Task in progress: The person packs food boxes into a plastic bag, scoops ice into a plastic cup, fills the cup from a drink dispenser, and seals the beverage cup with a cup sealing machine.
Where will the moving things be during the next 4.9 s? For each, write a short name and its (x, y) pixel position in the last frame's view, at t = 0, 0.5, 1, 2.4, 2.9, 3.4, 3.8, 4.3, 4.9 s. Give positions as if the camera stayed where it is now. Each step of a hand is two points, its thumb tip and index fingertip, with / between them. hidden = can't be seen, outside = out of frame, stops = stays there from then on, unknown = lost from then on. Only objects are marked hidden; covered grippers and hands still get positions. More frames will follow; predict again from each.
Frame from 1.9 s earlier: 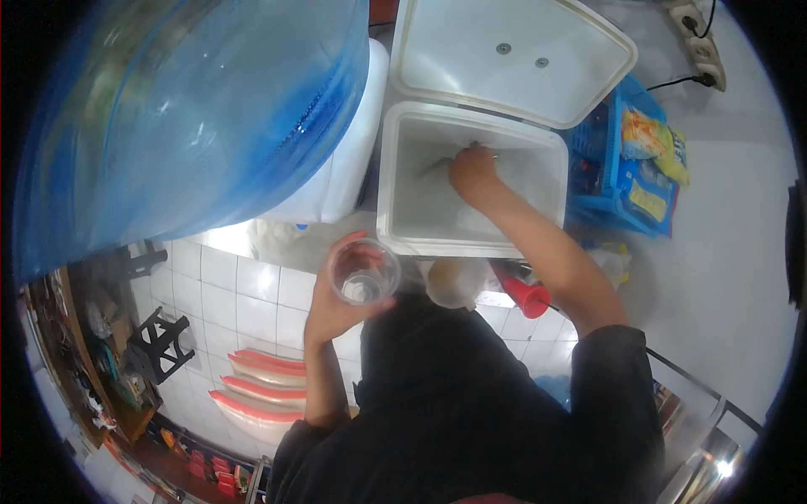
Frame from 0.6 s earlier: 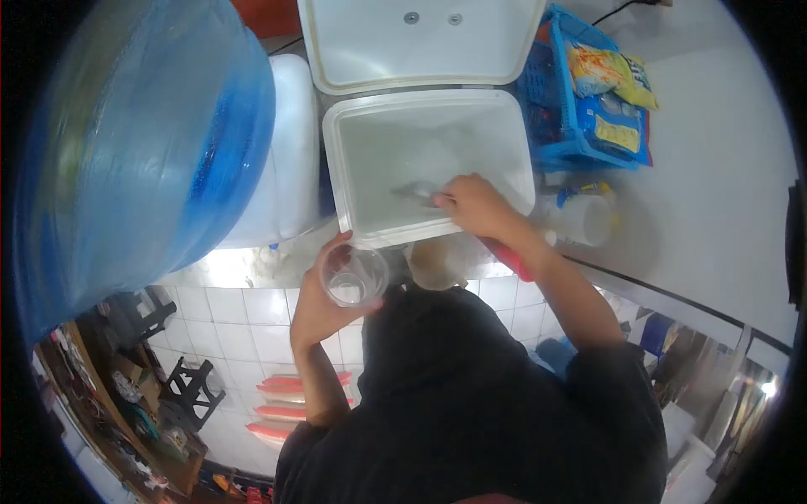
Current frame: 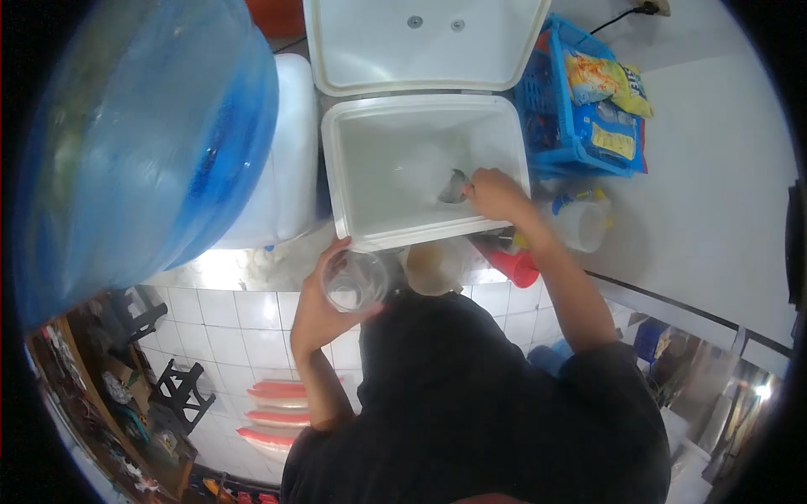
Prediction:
clear plastic cup: (354, 281) (345, 271) (346, 271) (349, 278) (351, 279) (349, 280) (350, 280) (348, 280) (359, 244)
metal ice scoop: (454, 188) (485, 156) (451, 165) (407, 209) (382, 142) (376, 198) (382, 205) (392, 204) (446, 170)
left hand: (380, 306)/(347, 238) (373, 300)/(343, 231) (377, 298)/(341, 228) (378, 304)/(334, 229) (378, 308)/(334, 232) (377, 310)/(335, 231) (378, 309)/(334, 232) (376, 306)/(333, 232) (390, 259)/(339, 204)
right hand: (470, 194)/(477, 194) (508, 175)/(506, 176) (464, 168)/(470, 164) (442, 217)/(443, 219) (406, 152)/(406, 151) (403, 204)/(405, 205) (407, 196)/(410, 199) (421, 198)/(440, 206) (491, 161)/(487, 164)

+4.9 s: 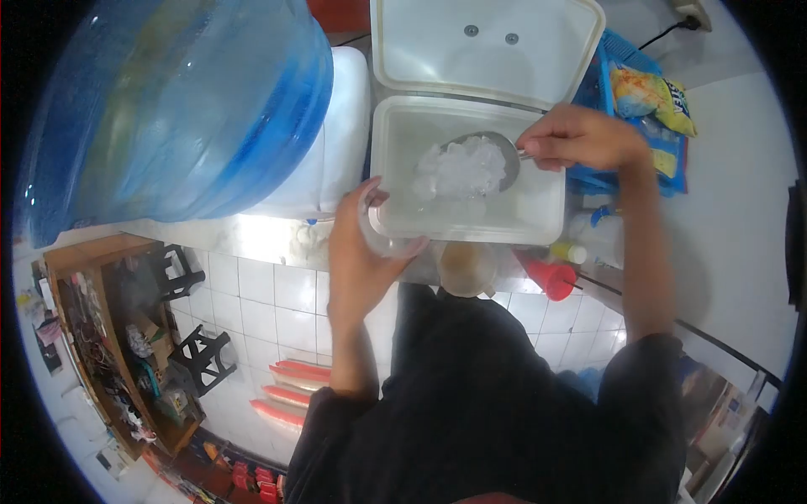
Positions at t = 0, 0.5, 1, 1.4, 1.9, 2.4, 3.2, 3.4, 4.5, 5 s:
clear plastic cup: (393, 223) (370, 213) (342, 262) (343, 255) (346, 258) (421, 219) (471, 190) (482, 187) (461, 153) (513, 88)
metal ice scoop: (482, 163) (477, 128) (421, 197) (433, 197) (433, 196) (545, 199) (672, 279) (647, 273) (607, 255) (743, 304)
left hand: (422, 242)/(379, 184) (419, 235)/(364, 169) (379, 287)/(335, 220) (381, 281)/(334, 214) (386, 281)/(333, 215) (455, 244)/(411, 173) (505, 224)/(465, 148) (513, 218)/(474, 144) (482, 205)/(480, 115) (509, 141)/(561, 60)
right hand: (524, 157)/(523, 162) (532, 137)/(541, 134) (445, 187)/(453, 191) (466, 192)/(481, 205) (465, 189)/(479, 203) (569, 179)/(562, 178) (645, 232)/(629, 204) (626, 240)/(613, 216) (566, 186)/(554, 185) (604, 146)/(585, 123)

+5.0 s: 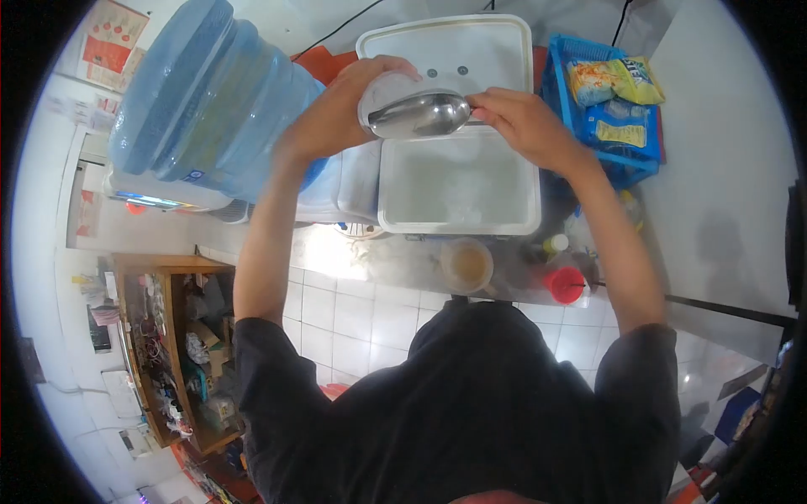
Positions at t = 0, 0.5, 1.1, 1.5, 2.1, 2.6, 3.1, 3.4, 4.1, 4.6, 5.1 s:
clear plastic cup: (388, 101) (380, 63) (376, 51) (375, 48) (382, 63) (370, 63) (342, 194) (293, 271) (211, 344) (210, 296) (198, 203)
metal ice scoop: (424, 115) (452, 73) (461, 48) (453, 38) (447, 51) (410, 45) (413, 203) (369, 256) hidden hidden hidden
hinged cooler lid: (448, 66) (448, 66) (448, 66) (448, 66) (448, 66) (448, 66) (448, 66) (445, 71) (439, 210) stops
left hand: (401, 130)/(411, 75) (380, 83)/(414, 35) (366, 73)/(410, 25) (362, 69)/(409, 19) (372, 86)/(403, 42) (368, 92)/(390, 42) (377, 210)/(330, 164) (327, 284)/(275, 239) (225, 354)/(202, 326) (217, 350)/(200, 333) (274, 364)/(275, 363)
right hand: (478, 115)/(472, 107) (481, 80)/(471, 64) (478, 66)/(463, 46) (475, 59)/(459, 40) (475, 72)/(459, 52) (471, 67)/(460, 56) (469, 150)/(475, 144) (447, 19)/(453, 7) (284, 330)/(265, 301) (210, 310)/(207, 284) (192, 209)/(199, 191)

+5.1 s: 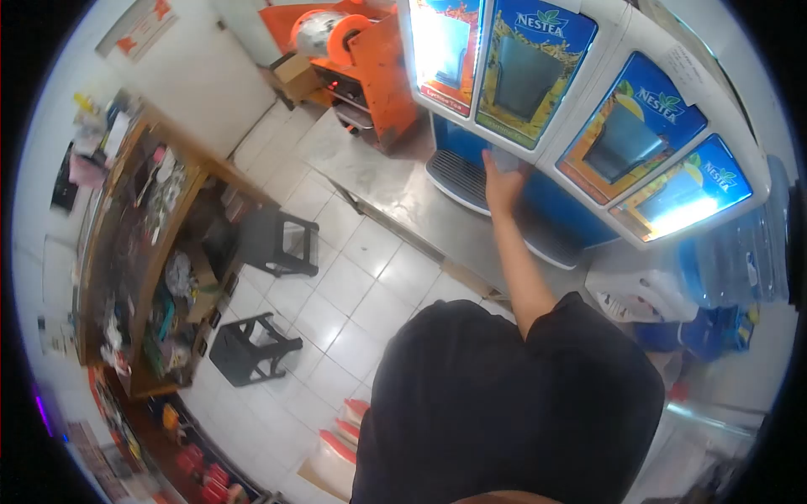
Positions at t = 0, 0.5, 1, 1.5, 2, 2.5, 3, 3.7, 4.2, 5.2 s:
clear plastic cup: (507, 161) (506, 159) (515, 164) (512, 162) (509, 162) (503, 168) (463, 179) (352, 120) (329, 113) (317, 122)
crinkled sealing film roll on orange spool: (325, 34) (325, 34) (325, 34) (325, 34) (325, 34) (325, 34) (325, 34) (325, 34) (325, 34) (307, 45)
left hand: (381, 393)/(372, 389) (286, 313)/(289, 309) (270, 291)/(274, 294) (299, 301)/(304, 302) (317, 301)/(322, 301) (318, 278)/(323, 277) (343, 136)/(350, 137) (308, 161)/(314, 157) (313, 115)/(300, 82) (325, 131)/(308, 103)
right hand: (484, 155)/(520, 149) (481, 140)/(519, 141) (488, 146)/(523, 148) (484, 143)/(522, 144) (489, 144)/(523, 143) (479, 166)/(518, 162) (434, 180)/(474, 164) (320, 126)/(344, 101) (313, 120)/(330, 95) (295, 65)/(283, 39)

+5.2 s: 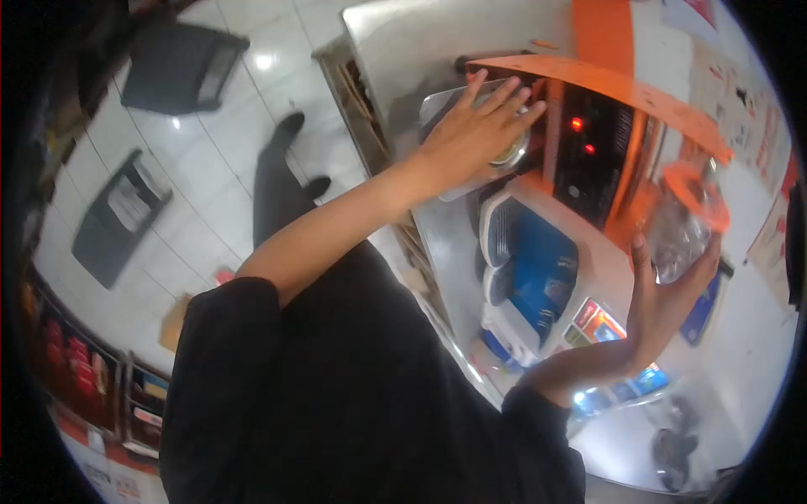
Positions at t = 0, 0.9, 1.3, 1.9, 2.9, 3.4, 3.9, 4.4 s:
clear plastic cup: (507, 146) (474, 125) (477, 124) (490, 128) hidden hidden hidden hidden
metal cup sealer tray: (479, 139) (478, 138) (475, 137) (476, 137) (512, 125) (515, 124) (529, 132) (523, 136)
cup sealer lever with black grip: hidden hidden hidden hidden (707, 259) (691, 318) (653, 339) (563, 321)
left hand: (495, 162)/(536, 103) (419, 166)/(417, 152) (421, 157)/(417, 149) (427, 157)/(412, 156) (519, 127)/(505, 124) (519, 128)/(506, 127) (530, 133)/(517, 129) (507, 134)/(499, 130)
right hand: (654, 228)/(716, 219) (694, 255)/(715, 237) (689, 236)/(703, 223) (697, 219)/(709, 205) (734, 270)/(721, 275) (715, 342)/(716, 330) (676, 370)/(667, 363) (568, 361)/(566, 357)

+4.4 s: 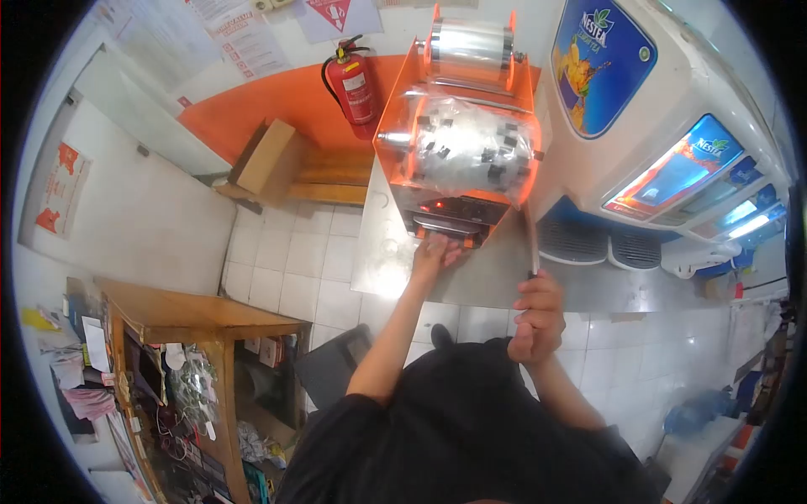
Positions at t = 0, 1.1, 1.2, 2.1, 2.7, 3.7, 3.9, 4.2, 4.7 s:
clear plastic cup: hidden hidden hidden hidden (446, 227) (442, 247) (442, 246) (434, 251) (360, 310)
metal cup sealer tray: (445, 229) (440, 225) (440, 225) (442, 238) (443, 245) (443, 259) stops
cup sealer lever with black grip: (535, 287) (540, 75) (540, 75) (540, 75) (540, 75) (540, 75) (540, 75) (540, 75) hidden
left hand: (443, 239)/(445, 239) (422, 292)/(425, 287) (431, 275)/(430, 266) (459, 235)/(459, 221) (437, 289)/(438, 278) (417, 295)/(401, 275) (449, 274)/(416, 237) (455, 261)/(404, 228) (381, 313)/(307, 322)
right hand: (521, 321)/(522, 319) (531, 124)/(549, 69) (467, 222)/(462, 169) (456, 147)/(471, 110) (460, 178)/(457, 120) (474, 246)/(451, 251) (465, 241)/(444, 244) (474, 251)/(458, 253) (364, 312)/(365, 279)

